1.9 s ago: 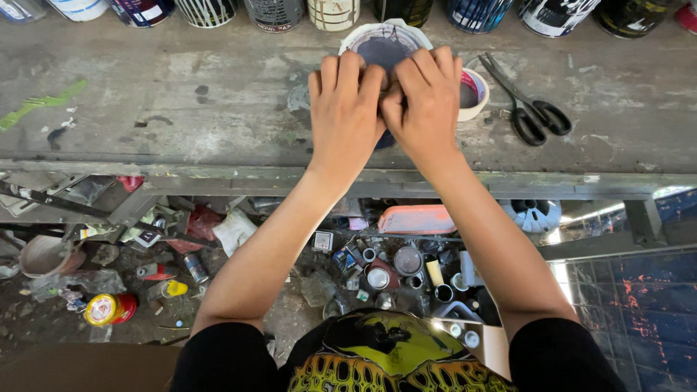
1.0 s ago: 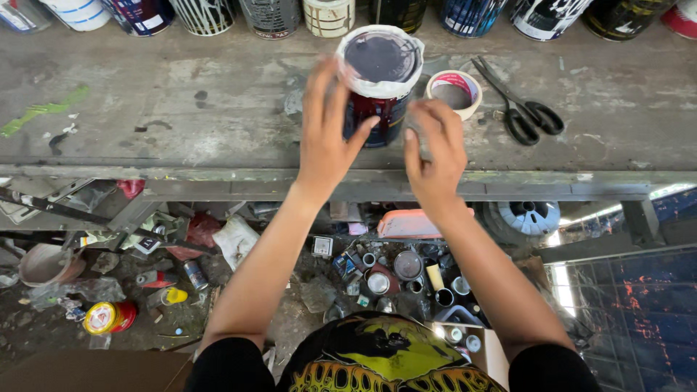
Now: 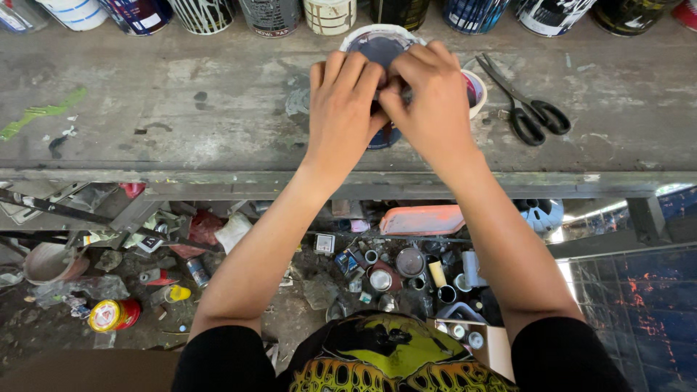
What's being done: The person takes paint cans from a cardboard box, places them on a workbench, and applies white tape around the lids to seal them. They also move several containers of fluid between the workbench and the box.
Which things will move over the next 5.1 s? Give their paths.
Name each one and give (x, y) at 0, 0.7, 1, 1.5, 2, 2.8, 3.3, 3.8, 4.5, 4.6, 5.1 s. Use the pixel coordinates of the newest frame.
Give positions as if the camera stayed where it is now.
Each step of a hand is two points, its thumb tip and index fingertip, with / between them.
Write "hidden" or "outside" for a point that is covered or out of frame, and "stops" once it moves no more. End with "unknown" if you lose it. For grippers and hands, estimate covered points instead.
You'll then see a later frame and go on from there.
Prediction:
left hand: (390, 106)/(379, 80) (400, 126)/(327, 46) (382, 115)/(368, 80) (378, 105)/(379, 82) (394, 109)/(387, 72) (389, 115)/(352, 55) (382, 108)/(385, 85) (402, 107)/(395, 78) (379, 89)/(346, 35) (370, 86)/(344, 37) (327, 65)/(334, 29)
right hand: (390, 88)/(396, 82) (415, 103)/(421, 72) (395, 124)/(399, 106) (397, 94)/(399, 80) (397, 83)/(402, 75) (412, 124)/(425, 91) (399, 96)/(403, 85) (407, 86)/(411, 81) (434, 53)/(407, 39) (431, 52)/(409, 38) (365, 121)/(395, 35)

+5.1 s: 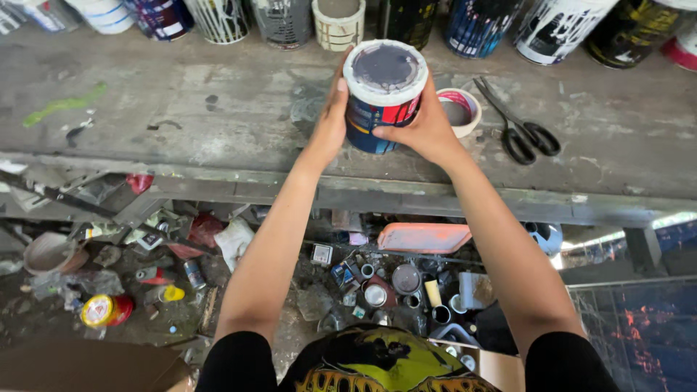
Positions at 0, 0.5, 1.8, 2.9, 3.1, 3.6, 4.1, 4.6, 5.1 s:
blue and red paint can with taped lid: (383, 96) (390, 141) (431, 168) (413, 164) stops
left hand: (343, 79)/(352, 48) (383, 190)/(341, 101) (422, 189)/(415, 153) (417, 178)/(401, 156) (399, 248)/(388, 221) outside outside outside outside
right hand: (375, 134)/(407, 58) (387, 195)/(413, 106) (427, 186)/(445, 156) (415, 177)/(437, 160) (402, 244)/(415, 225) outside/(239, 383) outside outside outside

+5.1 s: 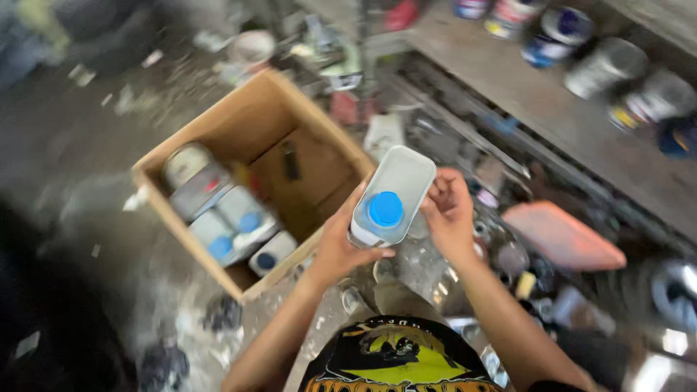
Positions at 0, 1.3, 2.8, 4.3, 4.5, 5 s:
white rectangular tin with blue cap: (392, 198) outside outside stops
grey rectangular tin with red cap: (202, 192) hidden hidden (222, 280) (214, 275) (427, 258)
left hand: (393, 256)/(367, 182) outside (470, 295)/(473, 284) (231, 289)/(204, 267) (215, 284)/(185, 258) (409, 257)/(383, 228)
right hand: (418, 201)/(425, 169) outside (500, 301)/(498, 296) (262, 264)/(239, 243) (256, 262)/(236, 229) (421, 266)/(465, 237)

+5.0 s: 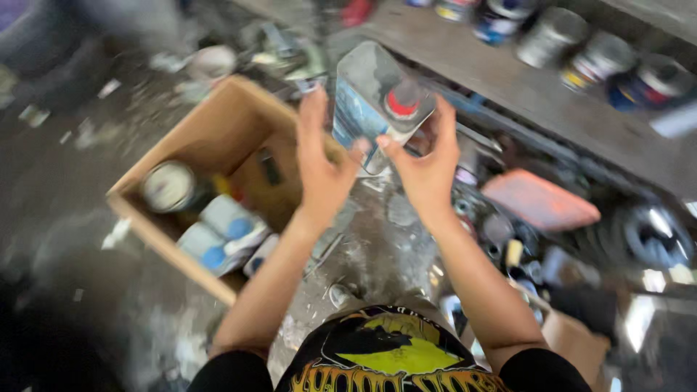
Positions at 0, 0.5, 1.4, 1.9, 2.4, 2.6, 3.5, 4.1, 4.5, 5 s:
grey rectangular tin with red cap: (378, 107) (644, 211) outside outside outside outside stops
grey-topped rectangular tin with blue cap: (231, 220) (231, 220) (231, 220) (231, 220) (231, 220) (231, 220) (231, 220) (215, 298) (213, 301) (239, 241)
left hand: (364, 141)/(320, 95) (604, 257)/(602, 182) outside outside outside (655, 209)/(663, 182) (268, 335)/(249, 325) (218, 343)/(186, 295) (215, 337)/(190, 309) (227, 317)/(214, 299)
right hand: (379, 143)/(425, 95) (607, 239)/(672, 233) outside unknown

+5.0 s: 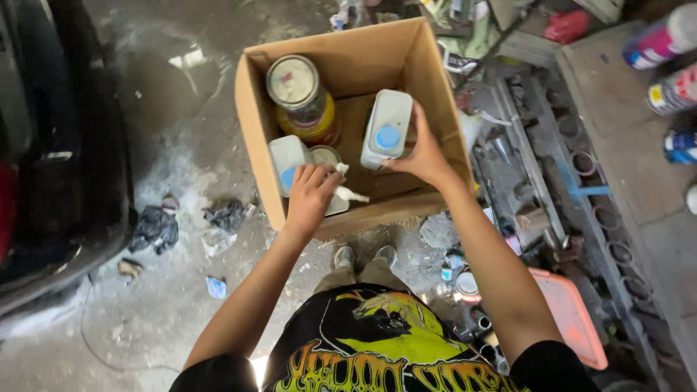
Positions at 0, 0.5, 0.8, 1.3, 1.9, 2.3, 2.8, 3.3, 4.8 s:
grey-topped rectangular tin with blue cap: (387, 128) (539, 196) outside outside outside outside outside hidden hidden
grey-topped rectangular tin with blue cap: (290, 163) (290, 163) (290, 163) hidden hidden hidden hidden hidden (246, 221)
left hand: (337, 190)/(342, 165) (483, 240)/(502, 150) (633, 344)/outside outside outside outside outside outside/(627, 389) (228, 257)/(217, 233)
right hand: (383, 165)/(411, 99) (505, 239)/(571, 164) (656, 352)/outside outside outside unknown

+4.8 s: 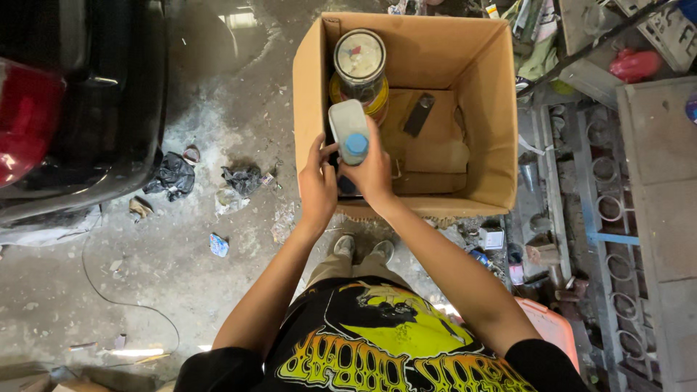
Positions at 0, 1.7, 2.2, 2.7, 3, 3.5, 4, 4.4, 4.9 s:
grey-topped rectangular tin with blue cap: (350, 133) outside outside outside outside hidden hidden hidden hidden
left hand: (327, 164)/(324, 134) outside outside outside outside outside (425, 315)/(434, 301) (314, 244)/(317, 228) (315, 217)/(320, 202)
right hand: (338, 160)/(369, 114) outside unknown

